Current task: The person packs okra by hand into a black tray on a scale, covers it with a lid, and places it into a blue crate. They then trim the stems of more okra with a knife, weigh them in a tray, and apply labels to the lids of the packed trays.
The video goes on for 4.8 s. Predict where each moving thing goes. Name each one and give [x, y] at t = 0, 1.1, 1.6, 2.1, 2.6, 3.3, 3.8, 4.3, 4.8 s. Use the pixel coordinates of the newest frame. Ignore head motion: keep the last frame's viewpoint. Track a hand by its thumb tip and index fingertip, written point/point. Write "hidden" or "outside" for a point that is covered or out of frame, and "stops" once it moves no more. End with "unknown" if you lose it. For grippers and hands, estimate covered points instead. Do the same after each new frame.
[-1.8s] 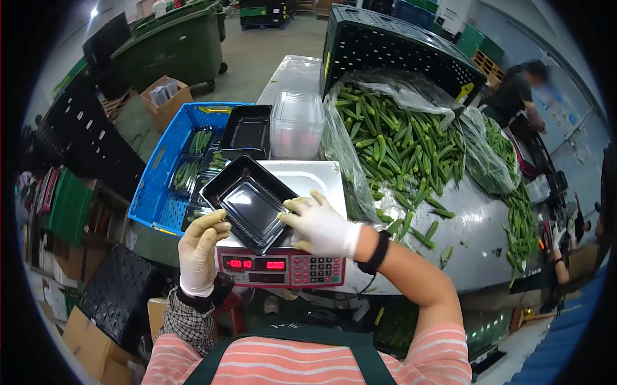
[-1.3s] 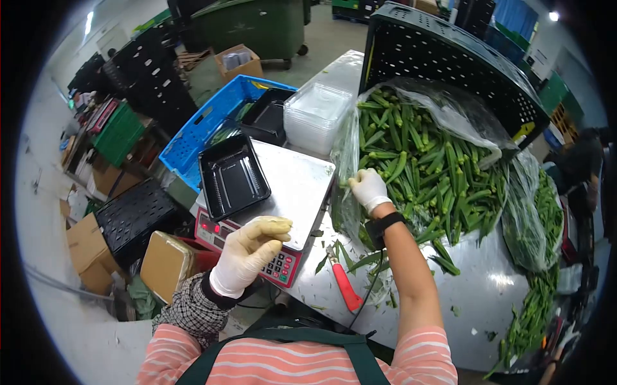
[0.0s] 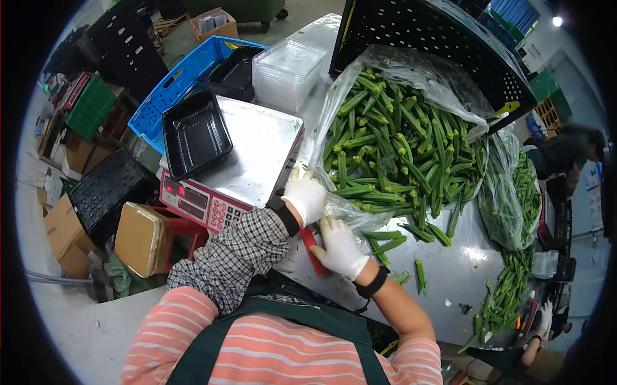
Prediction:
bunch of okra pods: hidden hidden hidden hidden hidden [390, 248] [342, 202] [368, 178] [314, 238]
left hand: [319, 204]/[317, 192] [290, 330]/[301, 319] [272, 340]/[283, 325] [283, 322]/[292, 307] [333, 304]/[337, 291] [387, 256]/[399, 231] [348, 207]/[347, 201] [367, 186]/[367, 173] [326, 249]/[335, 239]
right hand: [315, 244]/[320, 224] [386, 358]/[407, 364] [359, 333]/[371, 328] [371, 323]/[379, 318] [444, 248]/[448, 241] [394, 250]/[397, 244] [411, 200]/[411, 196] [422, 227]/[417, 230] [364, 223]/[362, 212]

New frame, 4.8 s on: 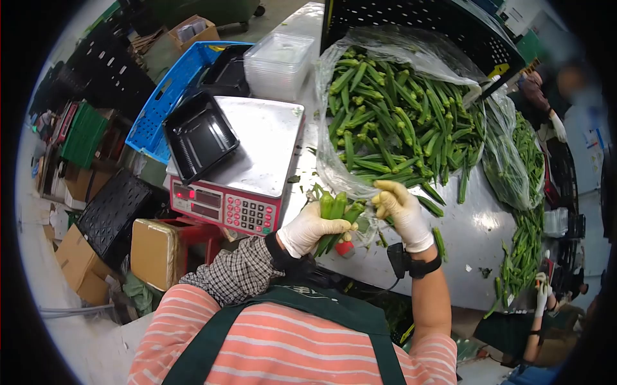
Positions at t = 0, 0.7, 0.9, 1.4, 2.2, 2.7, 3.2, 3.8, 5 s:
red-handled knife: [342, 246] [358, 238] [350, 247] [366, 244] [362, 238] [340, 226] stops
bunch of okra pods: [335, 216] [299, 219] [304, 222] [306, 225] [308, 226] [291, 225] [327, 227] [307, 216] [210, 128]
left hand: [348, 224]/[355, 214] [304, 230]/[311, 214] [309, 235]/[317, 220] [308, 254]/[317, 235] [308, 241]/[313, 223] [301, 227]/[308, 215] [336, 221]/[343, 214] [315, 213]/[326, 202] [194, 119]/[198, 118]
right hand: [380, 194]/[376, 185] [358, 246]/[361, 229] [351, 255]/[357, 238] [367, 249]/[374, 232] [363, 249]/[369, 229] [376, 222]/[377, 214] [393, 213]/[398, 208] [359, 161]/[364, 160] [390, 139]/[394, 122]

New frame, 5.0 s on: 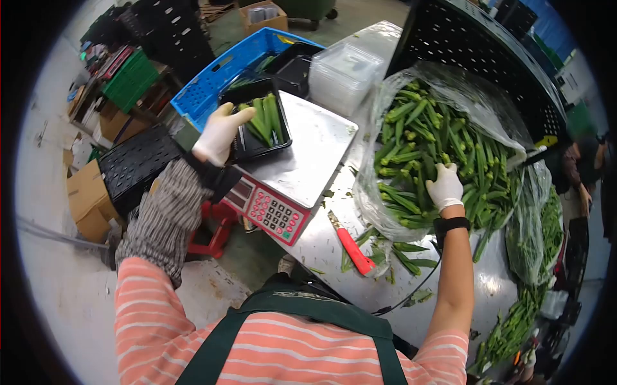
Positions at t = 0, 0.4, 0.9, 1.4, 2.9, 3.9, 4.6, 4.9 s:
bunch of okra pods: [439, 167] [464, 213] [357, 243] [359, 231] [374, 247] [354, 248] [336, 259] [247, 125]
small handful of okra pods: hidden hidden hidden hidden [422, 252] [474, 283] [402, 370] hidden
left hand: [251, 108]/[254, 106] [372, 237]/[380, 231] [366, 225]/[378, 230] [374, 233]/[380, 217] [385, 266]/[392, 254] [356, 244]/[382, 231] [342, 266]/[355, 257] [245, 104]/[252, 104]
right hand: [430, 182]/[438, 167] [473, 216]/[468, 198] [388, 281]/[399, 231] [476, 221]/[477, 214] [420, 255]/[415, 256] [465, 288]/[466, 281] [397, 368]/[408, 363] [407, 356]/[421, 352]

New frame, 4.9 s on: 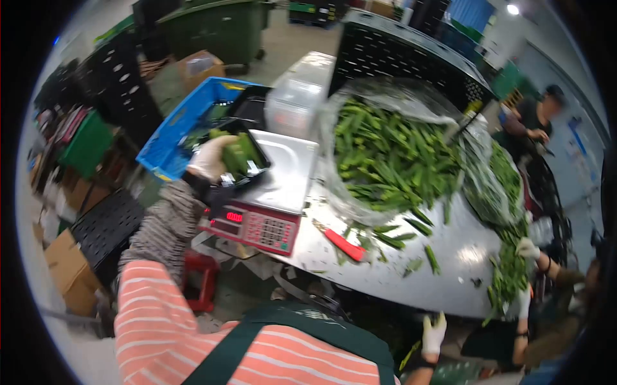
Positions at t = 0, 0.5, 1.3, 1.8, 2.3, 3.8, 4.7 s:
bunch of okra pods: hidden hidden [343, 226] [347, 233] [341, 237] [354, 237] [348, 238]
left hand: [233, 137]/[238, 137] [335, 228]/[337, 211] [353, 221]/[354, 228] [354, 225]/[356, 232] [349, 229]/[352, 234] [361, 227]/[368, 230] [349, 233]/[355, 228]
right hand: [427, 319]/[438, 311] [406, 193]/[412, 184] [388, 175]/[392, 170] [426, 209]/[426, 211] [397, 185]/[402, 182] [393, 231]/[390, 225] [396, 211]/[397, 203]

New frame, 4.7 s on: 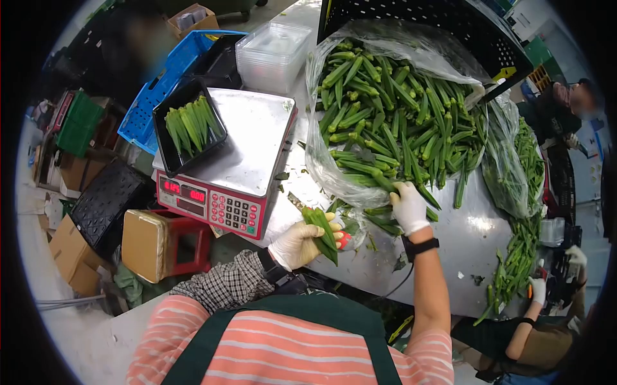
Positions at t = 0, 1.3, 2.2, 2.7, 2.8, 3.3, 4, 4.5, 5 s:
bunch of okra pods: [321, 232] [343, 245] [358, 230] [353, 235] [350, 235] [293, 259] [163, 134] [158, 135] [184, 118]
left hand: [321, 228]/[333, 217] [344, 251]/[354, 244] [362, 235]/[374, 228] [352, 236]/[366, 234] [345, 232]/[363, 231] [303, 252]/[324, 242] [114, 138]/[122, 125] [142, 155]/[146, 136] [176, 145]/[193, 133]
right hand: [394, 193]/[397, 182] [438, 220]/[441, 214] [416, 218]/[408, 220] [396, 234]/[389, 217] [409, 215]/[416, 198] [302, 217]/[299, 213] [312, 224]/[315, 210] [272, 228]/[276, 217] [313, 227]/[316, 219]

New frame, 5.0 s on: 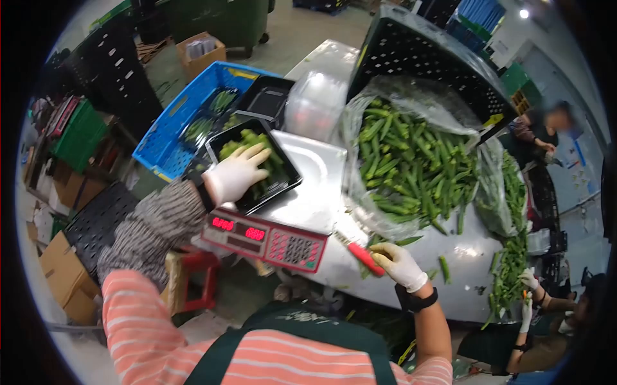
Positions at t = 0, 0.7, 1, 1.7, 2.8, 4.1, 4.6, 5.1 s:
clear plastic lid: [317, 94] [317, 94] [317, 94] [317, 94] [317, 94] [310, 97] [317, 91] [244, 86]
single okra pod: hidden [416, 167] [336, 160] [274, 157] stops
left hand: [245, 182]/[265, 172] [268, 253]/[274, 239] [266, 271]/[268, 257] [258, 283]/[258, 270] [214, 109]/[219, 99] [158, 167]/[163, 160] [172, 186]/[177, 178] [200, 128]/[199, 100]
right hand: [375, 256]/[373, 250] [433, 179]/[424, 184] [363, 171]/[355, 180] [371, 145]/[368, 141] [301, 167]/[310, 163] [324, 102]/[325, 106] [338, 76]/[346, 77] [257, 104]/[250, 112]

